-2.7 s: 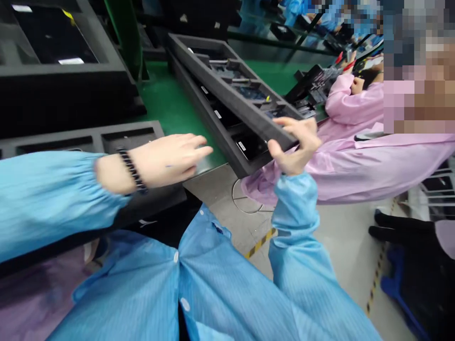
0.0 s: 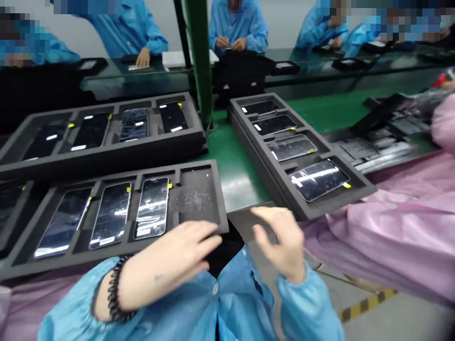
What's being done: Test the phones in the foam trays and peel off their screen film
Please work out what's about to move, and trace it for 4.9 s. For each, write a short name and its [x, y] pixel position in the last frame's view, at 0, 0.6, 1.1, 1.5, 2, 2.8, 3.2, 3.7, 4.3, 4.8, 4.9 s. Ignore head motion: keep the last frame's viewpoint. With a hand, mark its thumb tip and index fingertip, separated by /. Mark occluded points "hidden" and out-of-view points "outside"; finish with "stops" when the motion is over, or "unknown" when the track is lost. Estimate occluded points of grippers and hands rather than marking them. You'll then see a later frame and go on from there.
left hand: [211, 258]/[222, 244] [125, 236]/[133, 223] [174, 219]/[181, 206] [170, 225]/[175, 224] [171, 211]/[176, 203] [173, 201]/[175, 200] [120, 210]/[126, 190] [136, 249]/[146, 223] [138, 222]/[149, 198] [150, 212]/[154, 186] [156, 210]/[160, 185]
right hand: [258, 222]/[252, 211] [239, 209]/[236, 210] [229, 197]/[227, 196] [223, 209]/[217, 213] [220, 198]/[211, 191] [223, 198]/[211, 193] [219, 202]/[218, 178] [221, 215]/[206, 197] [210, 199]/[202, 192] [209, 197]/[206, 182] [209, 198]/[207, 184]

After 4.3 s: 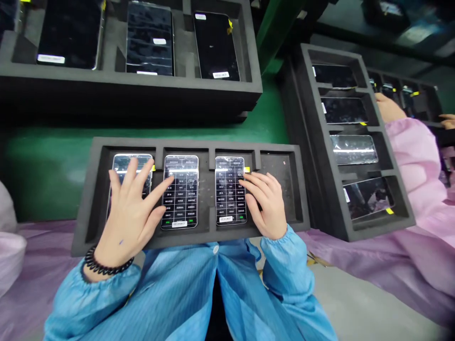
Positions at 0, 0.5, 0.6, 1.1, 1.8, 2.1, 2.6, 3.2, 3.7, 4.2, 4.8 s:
left hand: [160, 204]/[173, 177] [175, 196]/[184, 166] [182, 193]/[190, 164] [145, 207]/[147, 170] [154, 253]/[172, 226] [151, 262]/[159, 227] [158, 261]/[152, 231] [155, 263]/[157, 232] [155, 265]/[152, 228] [157, 263]/[161, 225] [192, 226]/[200, 193]
right hand: [249, 194]/[239, 182] [242, 187]/[240, 168] [242, 188]/[240, 169] [256, 192]/[252, 171] [241, 221]/[234, 217] [233, 238]/[223, 223] [231, 244]/[224, 217] [229, 243]/[223, 217] [229, 243]/[226, 214] [232, 242]/[226, 214] [257, 187]/[252, 175]

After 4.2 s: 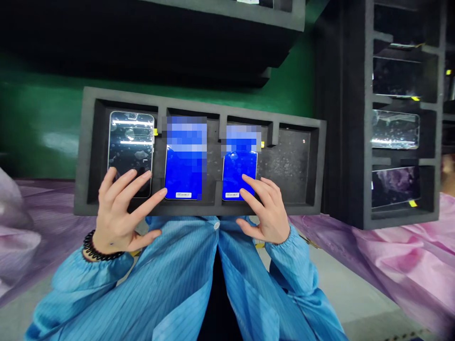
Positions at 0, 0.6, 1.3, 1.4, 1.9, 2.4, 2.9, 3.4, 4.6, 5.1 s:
smartphone with blue-marked film: [240, 163] [240, 163] [255, 171] [255, 170] [266, 197] [258, 212] [265, 227] [272, 225] [262, 233] [247, 194]
clear screen film with blue writing: hidden [242, 164] [256, 171] [255, 170] [272, 198] [288, 240] [275, 253] [286, 240] [227, 196] [238, 184]
left hand: [161, 229]/[165, 193] [199, 198]/[210, 163] [246, 159]/[236, 140] [264, 170]/[245, 144] [245, 169]/[278, 168] [233, 203]/[245, 178] [236, 211]/[273, 209] [252, 209]/[267, 187] [222, 190]/[261, 190] [200, 167]/[239, 166]
right hand: [238, 218]/[237, 189] [273, 164]/[269, 150] [293, 164]/[283, 167] [300, 170]/[288, 170] [343, 207]/[315, 195] outside/[300, 286] outside/[299, 303] [392, 228]/[325, 190] [313, 174]/[292, 188] [351, 181]/[336, 189]

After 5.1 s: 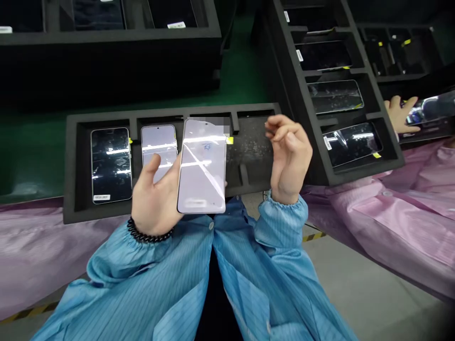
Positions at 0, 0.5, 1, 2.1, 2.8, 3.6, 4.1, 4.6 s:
smartphone with blue-marked film: [203, 166] [220, 150] stops
smartphone with yellow tab: [159, 152] [159, 152] [136, 158] [208, 185] [208, 198] [217, 200] [213, 188] [153, 153]
clear screen film with blue writing: [203, 165] [221, 152] stops
clear screen film with yellow tab: hidden hidden hidden [208, 185] [206, 201] [178, 154] [215, 182] [153, 154]
left hand: [158, 150]/[199, 148] [198, 153]/[177, 120] [137, 151]/[132, 143] [183, 166]/[225, 181] [174, 183]/[220, 195] [178, 160]/[222, 162] [167, 153]/[212, 155] [118, 139]/[153, 131]
right hand: [283, 134]/[274, 144] [260, 149]/[253, 158] [256, 149]/[250, 158] [239, 162]/[244, 184] [238, 251]/[232, 237] [246, 140]/[221, 138] [270, 133]/[260, 140] [252, 172]/[246, 176]

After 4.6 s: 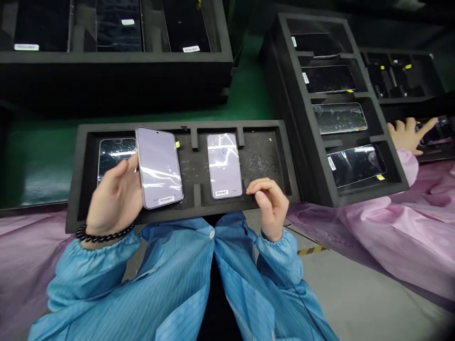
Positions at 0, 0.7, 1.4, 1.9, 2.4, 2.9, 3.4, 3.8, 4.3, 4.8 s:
smartphone with yellow tab: [160, 168] [171, 164] stops
left hand: [129, 154]/[161, 145] [160, 220]/[164, 190] [160, 223]/[161, 190] [160, 224]/[162, 192] [157, 223]/[161, 190] [153, 225]/[158, 189] [148, 216]/[156, 179] [159, 169]/[164, 136] [156, 158]/[152, 130] [167, 144]/[163, 129]
right hand: [257, 190]/[251, 194] [224, 206]/[217, 192] [223, 208]/[217, 190] [223, 208]/[218, 191] [223, 207]/[218, 189] [223, 207]/[217, 189] [227, 207]/[220, 182] [224, 161]/[223, 143] [233, 159]/[233, 141] [233, 172]/[234, 158]

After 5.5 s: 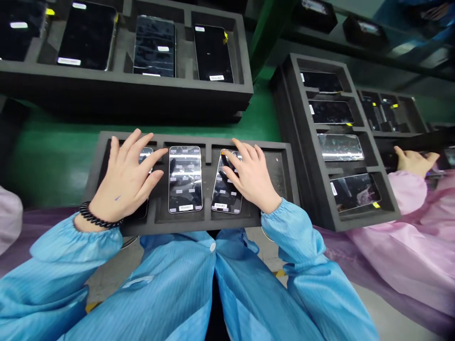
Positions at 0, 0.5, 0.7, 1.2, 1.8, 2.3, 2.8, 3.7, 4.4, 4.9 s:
left hand: [159, 169]/[166, 151] [168, 178]/[179, 165] [169, 179]/[179, 163] [178, 183]/[187, 164] [165, 196]/[176, 178] [185, 195]/[196, 177] [166, 209]/[181, 191] [163, 174]/[171, 155] [183, 167]/[190, 148] [184, 164]/[192, 142]
right hand: [224, 166]/[224, 153] [233, 176]/[231, 164] [231, 182]/[228, 170] [240, 190]/[237, 181] [229, 195]/[225, 187] [238, 203]/[231, 196] [223, 200]/[220, 187] [226, 204]/[221, 193] [246, 166]/[242, 157] [245, 170]/[241, 163]

